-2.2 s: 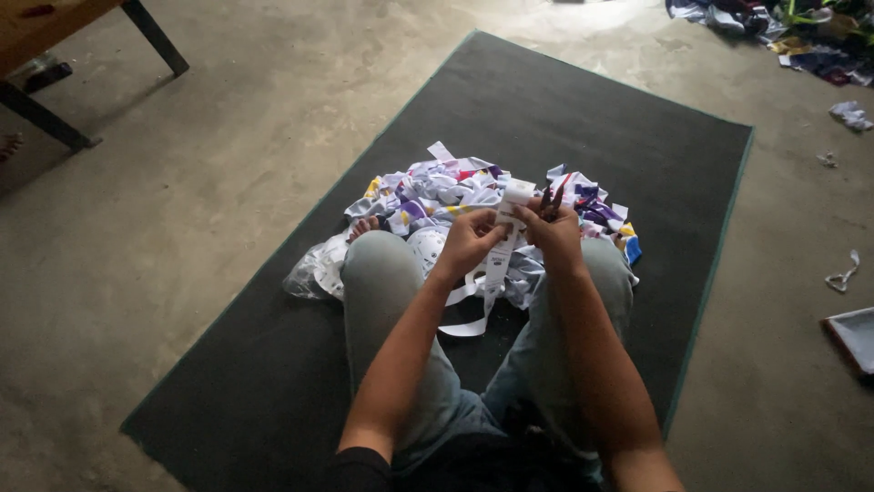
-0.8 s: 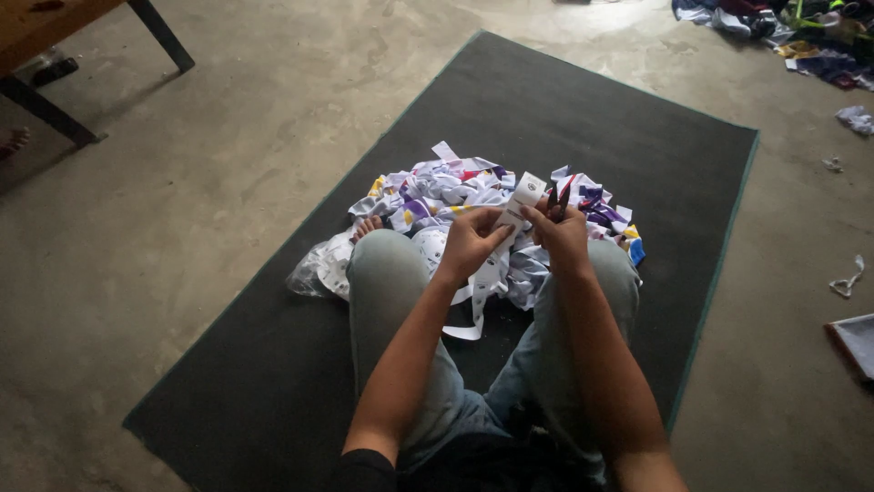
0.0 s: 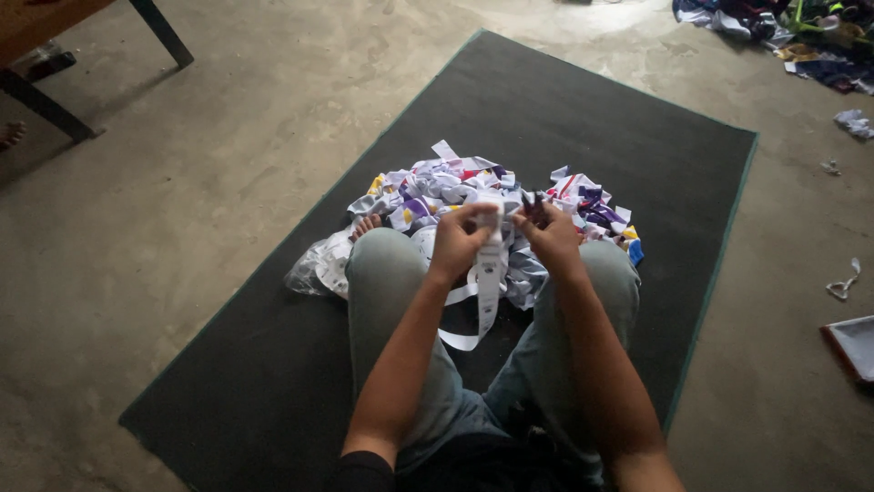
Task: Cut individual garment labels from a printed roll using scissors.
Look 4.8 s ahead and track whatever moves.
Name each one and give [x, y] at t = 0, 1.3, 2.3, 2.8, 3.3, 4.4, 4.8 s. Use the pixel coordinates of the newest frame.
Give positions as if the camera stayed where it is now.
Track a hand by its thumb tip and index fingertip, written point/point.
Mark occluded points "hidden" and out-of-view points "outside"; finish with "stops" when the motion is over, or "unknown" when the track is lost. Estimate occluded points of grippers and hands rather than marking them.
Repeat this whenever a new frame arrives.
small dark thread snips (scissors): [535, 212] [540, 231] [536, 235] stops
white printed label ribbon with its roll: [489, 280] [495, 286] [503, 296] stops
left hand: [497, 230]/[502, 209] [516, 248]/[520, 202] [523, 259]/[535, 221] stops
right hand: [509, 217]/[517, 213] [539, 233]/[549, 240] [533, 233]/[542, 246] stops

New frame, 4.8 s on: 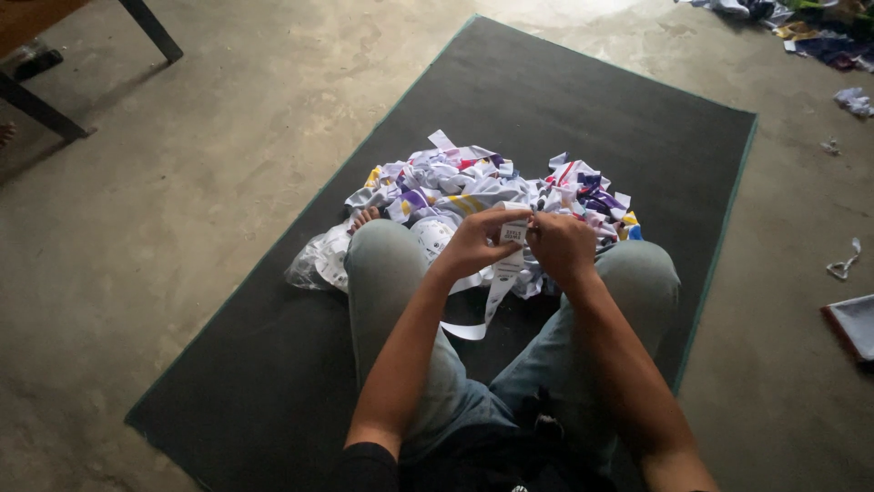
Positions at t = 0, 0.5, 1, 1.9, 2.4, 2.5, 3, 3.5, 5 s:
small dark thread snips (scissors): [531, 221] [532, 220] [532, 220] [566, 209] [551, 227] [552, 231] [551, 234] [548, 222] [547, 224]
white printed label ribbon with its roll: [500, 287] [504, 287] [502, 284] [507, 261] [508, 246] [510, 248] [511, 255] [519, 272] [503, 276]
cut white garment label: hidden hidden hidden [454, 202] [441, 240] [442, 236] [430, 237] hidden hidden
left hand: [521, 246]/[533, 206] [522, 248]/[533, 207] [520, 247]/[531, 204] [464, 206]/[464, 203] [442, 243]/[446, 236] [443, 237]/[447, 229] [429, 254]/[419, 228] [490, 226]/[501, 234] [513, 221]/[511, 219]
right hand: [530, 222]/[538, 234] [528, 219]/[538, 234] [527, 223]/[537, 232] [527, 215]/[535, 217] [517, 228]/[520, 226] [521, 230]/[523, 229] [521, 230]/[521, 227] [523, 225]/[534, 221] [511, 232]/[518, 227]

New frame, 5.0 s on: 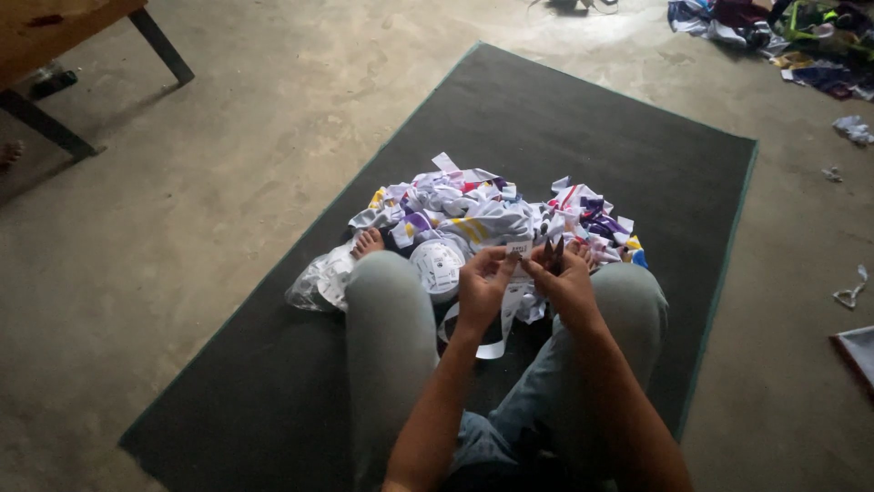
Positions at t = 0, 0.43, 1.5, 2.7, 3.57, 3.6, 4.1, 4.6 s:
small dark thread snips (scissors): [553, 257] [571, 257] [550, 228] [553, 235] [535, 240] stops
white printed label ribbon with its roll: [509, 307] [512, 311] [505, 306] [497, 276] [510, 302] stops
left hand: [519, 253]/[517, 251] [538, 263]/[533, 258] [525, 278]/[509, 252] [507, 232]/[505, 202] [522, 257]/[528, 227] stops
right hand: [517, 264]/[525, 259] [540, 261]/[541, 258] [526, 240]/[532, 235] [541, 238]/[543, 233] [537, 236]/[540, 236] [537, 236]/[540, 237] [532, 241]/[540, 246] [532, 241]/[540, 247]

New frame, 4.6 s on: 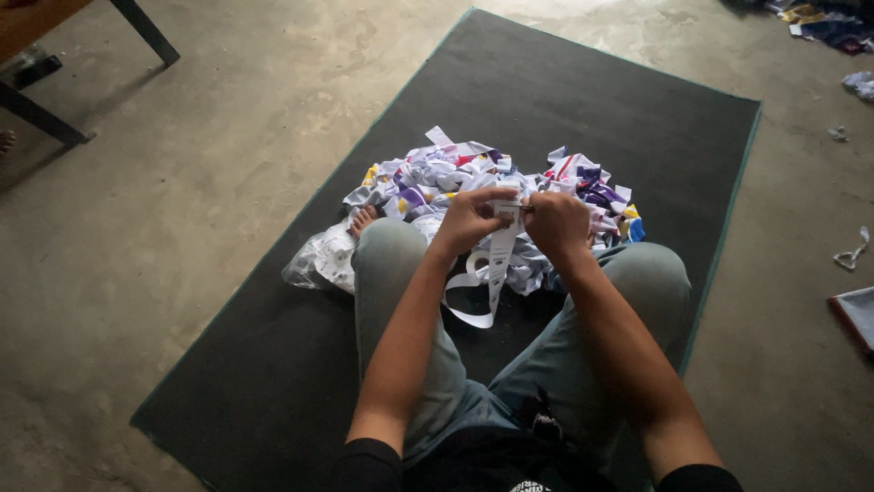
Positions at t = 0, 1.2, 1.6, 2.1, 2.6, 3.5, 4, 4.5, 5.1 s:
small dark thread snips (scissors): [526, 208] [526, 208] [526, 209] [526, 209] [525, 209] [526, 210] [524, 209] [543, 196] [544, 189]
cut white garment label: hidden hidden hidden hidden hidden hidden hidden [501, 186] [451, 191]
left hand: [513, 221]/[517, 187] [512, 223]/[518, 189] [512, 222]/[518, 188] [513, 222]/[517, 188] [514, 221]/[518, 186] [518, 224]/[522, 191] [515, 221]/[519, 187] [512, 211]/[509, 170] [452, 195]/[450, 183]
right hand: [525, 207]/[533, 213] [527, 204]/[535, 213] [526, 204]/[533, 214] [526, 206]/[533, 213] [525, 206]/[533, 213] [523, 211]/[531, 214] [522, 207]/[531, 214] [513, 198]/[514, 208] [514, 195]/[519, 197]

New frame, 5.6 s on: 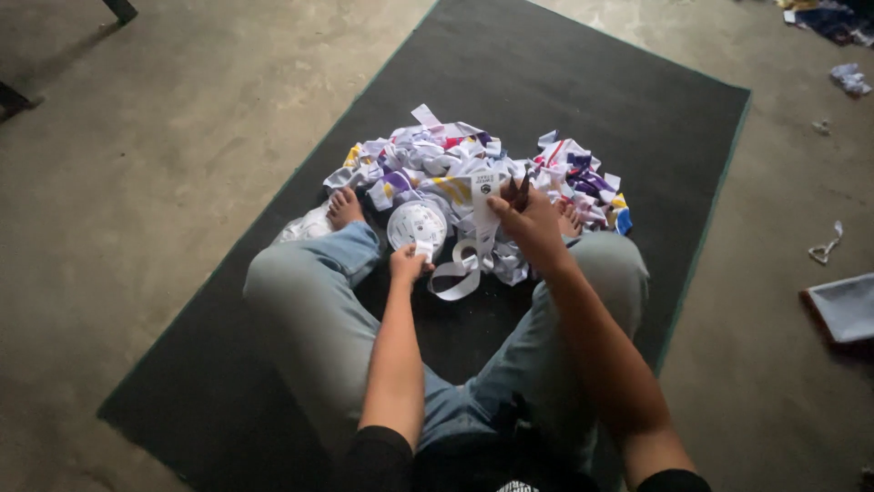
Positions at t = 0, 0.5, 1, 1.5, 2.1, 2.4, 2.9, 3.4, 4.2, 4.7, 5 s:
small dark thread snips (scissors): [519, 194] [529, 177] [525, 196] [529, 199] [542, 209] [544, 218] [538, 212] [534, 213] [532, 217] stops
white printed label ribbon with its roll: [483, 250] [477, 228] [476, 204] [484, 210] [492, 218] [487, 228] [483, 216] [481, 221] stops
cut white garment label: [423, 251] [412, 230] [419, 225] hidden hidden hidden hidden hidden hidden hidden hidden
left hand: [435, 256]/[427, 246] [415, 237]/[412, 228] [433, 242]/[432, 233] [432, 239]/[430, 229] [438, 244]/[433, 242] [447, 234]/[438, 235] [430, 229]/[420, 214] [434, 237]/[420, 221] [445, 231]/[427, 223] [439, 240]/[437, 223] [446, 232]/[435, 224]
right hand: [482, 199]/[490, 202] [487, 179]/[493, 184] [491, 188]/[496, 192] [504, 187]/[507, 194] [516, 199]/[515, 206] [518, 214]/[518, 215] [511, 202]/[510, 207] [507, 204]/[505, 208] [506, 211]/[503, 211] stops

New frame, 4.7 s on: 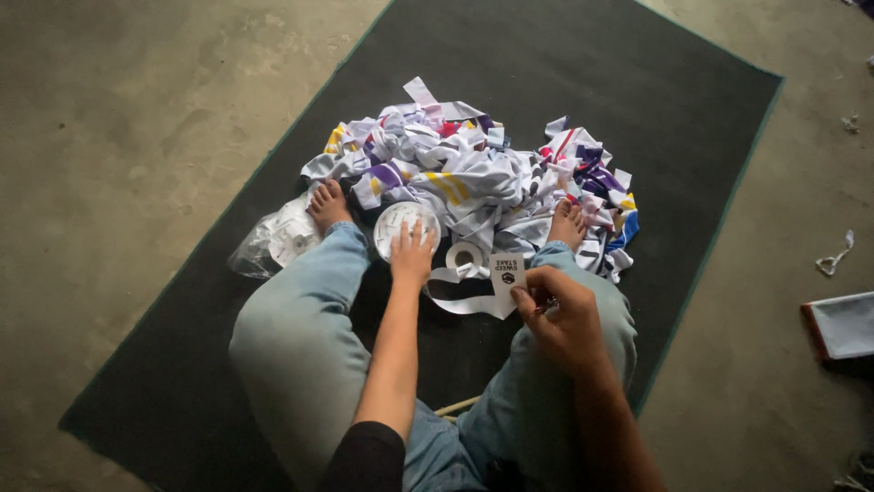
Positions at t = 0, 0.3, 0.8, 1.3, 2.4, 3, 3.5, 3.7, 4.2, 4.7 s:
small dark thread snips (scissors): [546, 305] [550, 305] [546, 303] [547, 298] [521, 286] [516, 305] [542, 319] stops
white printed label ribbon with its roll: [490, 305] [491, 301] [486, 303] [494, 313] [488, 331] [484, 337] [486, 318] [479, 302] [472, 306] [469, 308]
cut white garment label: hidden hidden hidden hidden [407, 265] [428, 286] [431, 285] [430, 278] [450, 267] [413, 262]
left hand: [432, 250]/[430, 230] [440, 241]/[428, 229] [442, 242]/[418, 223] [438, 256]/[413, 231] [411, 261]/[393, 259] [429, 282]/[418, 282] [450, 291]/[439, 288] [435, 277]/[430, 281] [442, 250]/[444, 266] [413, 268]/[409, 260]
right hand: [516, 291]/[513, 291] [517, 290]/[516, 292] [515, 291]/[514, 292] [518, 292]/[520, 292] [507, 295]/[512, 281] [501, 297]/[510, 295] [515, 309]/[517, 305] [511, 311]/[511, 305] stops

